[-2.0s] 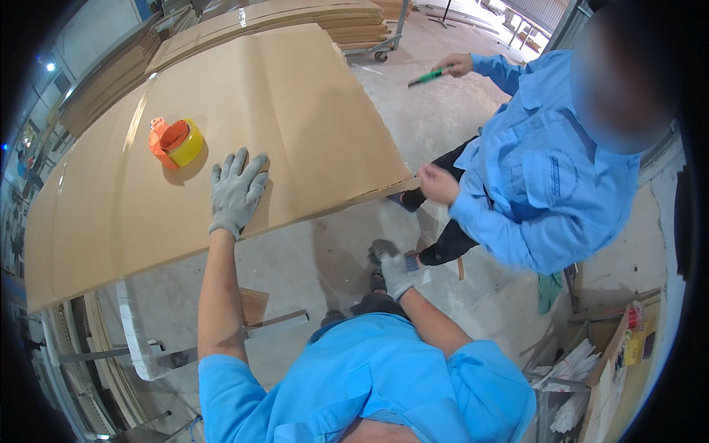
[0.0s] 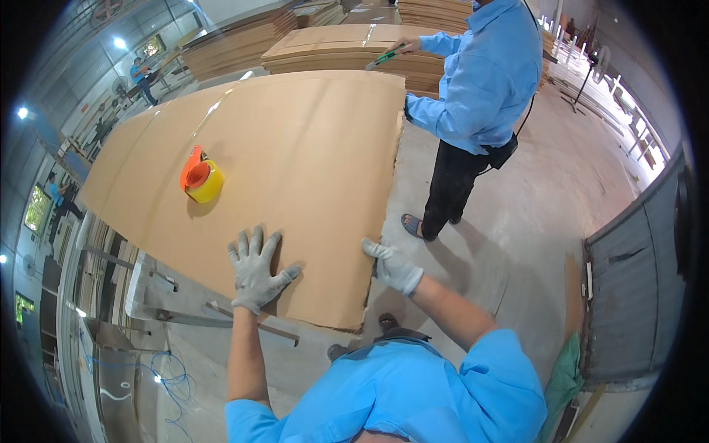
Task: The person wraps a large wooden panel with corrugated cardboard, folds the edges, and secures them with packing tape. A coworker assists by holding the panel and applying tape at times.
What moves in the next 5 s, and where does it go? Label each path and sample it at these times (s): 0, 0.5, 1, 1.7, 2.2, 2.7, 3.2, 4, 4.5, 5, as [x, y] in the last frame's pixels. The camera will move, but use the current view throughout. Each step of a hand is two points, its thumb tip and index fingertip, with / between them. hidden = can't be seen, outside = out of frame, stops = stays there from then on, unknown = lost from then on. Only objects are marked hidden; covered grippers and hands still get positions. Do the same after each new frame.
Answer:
left hand: [300, 269]/[274, 233] [321, 278]/[283, 240] [329, 283]/[289, 241] [330, 280]/[293, 236] [330, 283]/[296, 234] [320, 278]/[296, 223] [337, 277]/[297, 220] [326, 277]/[309, 221] [327, 271]/[315, 223] [325, 277]/[304, 229]
right hand: [362, 240]/[352, 237] [354, 244]/[340, 246] [363, 220]/[352, 219] [371, 210]/[357, 212] [354, 221]/[346, 221] [354, 224]/[347, 228] [328, 221]/[303, 223] [339, 195]/[313, 207] [327, 219]/[314, 232] [330, 212]/[300, 232]

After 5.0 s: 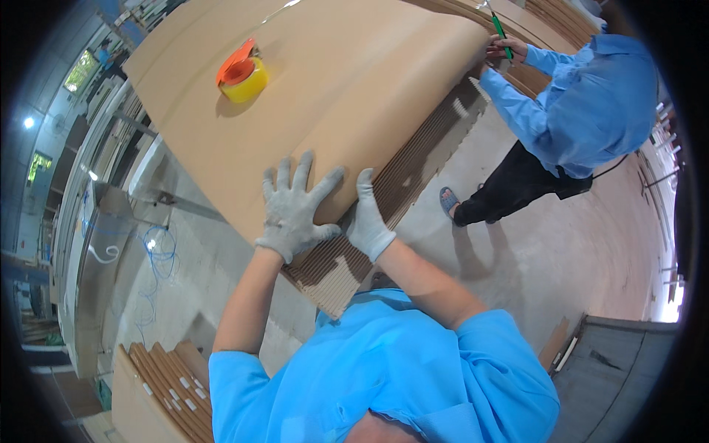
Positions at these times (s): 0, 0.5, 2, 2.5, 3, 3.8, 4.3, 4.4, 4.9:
brown corrugated cardboard wrap: [314, 109] [316, 100] [301, 102] [284, 112] [289, 119] [276, 126] [272, 124] stops
left hand: [336, 231]/[335, 171] [338, 235]/[333, 176] [318, 215]/[312, 161] [314, 214]/[304, 157] [306, 220]/[312, 174] [308, 218]/[325, 185] [282, 264]/[296, 230] [286, 261]/[298, 227] [291, 238]/[298, 219]
right hand: [372, 165]/[331, 170] [381, 158]/[370, 159] [336, 159]/[306, 168] [329, 154]/[319, 159] [382, 233]/[367, 227] [311, 213]/[301, 195] [306, 209]/[295, 189] [307, 212]/[296, 190] [320, 212]/[302, 194]

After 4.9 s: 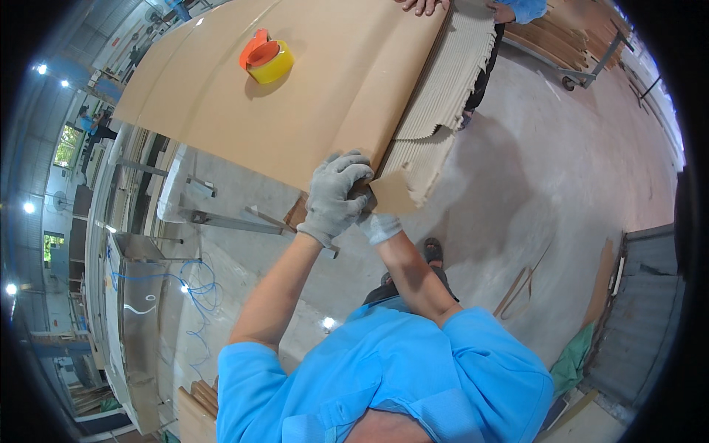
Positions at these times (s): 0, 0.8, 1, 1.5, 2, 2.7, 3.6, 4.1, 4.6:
brown corrugated cardboard wrap: [310, 89] [305, 74] [302, 68] [301, 70] [303, 67] [303, 68] [297, 67] [293, 77] [292, 82]
left hand: [363, 195]/[366, 173] [363, 173]/[346, 152] [382, 180]/[365, 172] [398, 199]/[382, 196] [392, 201]/[381, 196] [384, 196]/[377, 191] [347, 167]/[340, 175] [327, 162]/[316, 170] [340, 176]/[290, 171]
right hand: [377, 171]/[354, 159] [384, 166]/[377, 143] [391, 167]/[381, 142] [398, 170]/[366, 158] [392, 157]/[360, 148] [396, 146]/[367, 134] [356, 121]/[390, 82] [336, 126]/[353, 86] [334, 142]/[339, 99]

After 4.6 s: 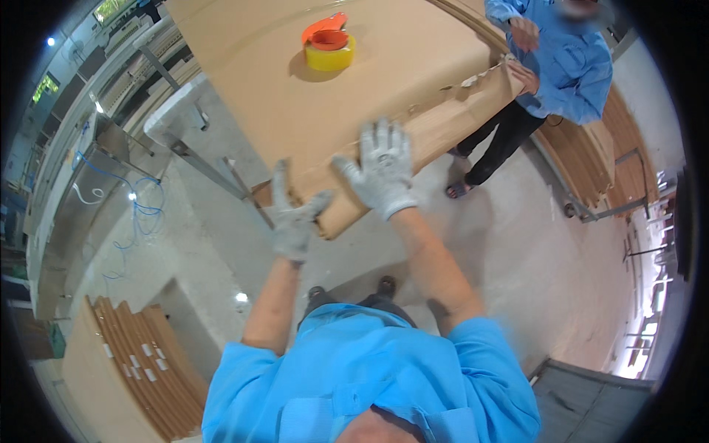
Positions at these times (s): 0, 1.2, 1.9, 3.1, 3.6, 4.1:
brown corrugated cardboard wrap: [338, 83] [325, 86] [326, 85] [343, 98] stops
left hand: [328, 195]/[285, 162] [359, 236]/[355, 186] [373, 253]/[371, 213] [347, 272]/[349, 251] [353, 276]/[352, 260] [357, 280]/[348, 253]
right hand: [341, 160]/[368, 123] [403, 154]/[414, 138] [429, 168]/[437, 152] [456, 205]/[449, 182] stops

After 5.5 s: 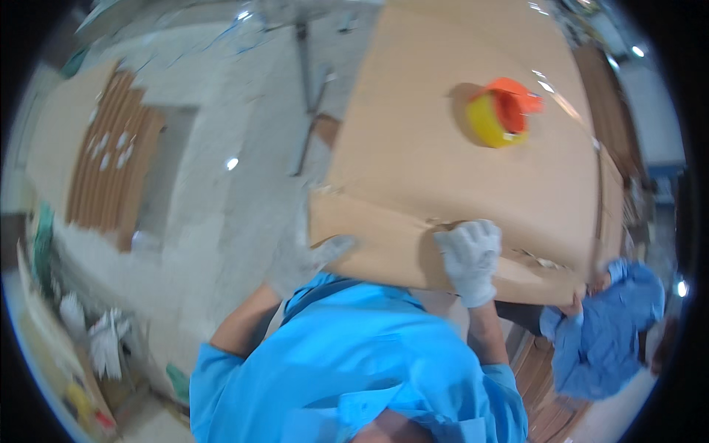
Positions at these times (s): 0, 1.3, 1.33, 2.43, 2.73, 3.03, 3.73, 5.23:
orange tape dispenser with yellow tape roll: [502, 113] [391, 239] [394, 231] [365, 243] [361, 238] [363, 237] [421, 324] [564, 302]
brown corrugated cardboard wrap: [468, 150] [478, 144] [478, 138] [470, 117] stops
left hand: [346, 232]/[318, 187] [341, 215]/[337, 185] [338, 213]/[334, 184] [296, 202]/[301, 202] [360, 211]/[368, 202] [314, 231]/[299, 197] [330, 232]/[327, 201] [403, 283]/[415, 260]
right hand: [437, 238]/[452, 242] [424, 290]/[448, 207] [421, 287]/[443, 214] [421, 274]/[403, 231] [419, 273]/[392, 222] [420, 271]/[397, 224] [477, 313]/[433, 216] [564, 316]/[575, 286]

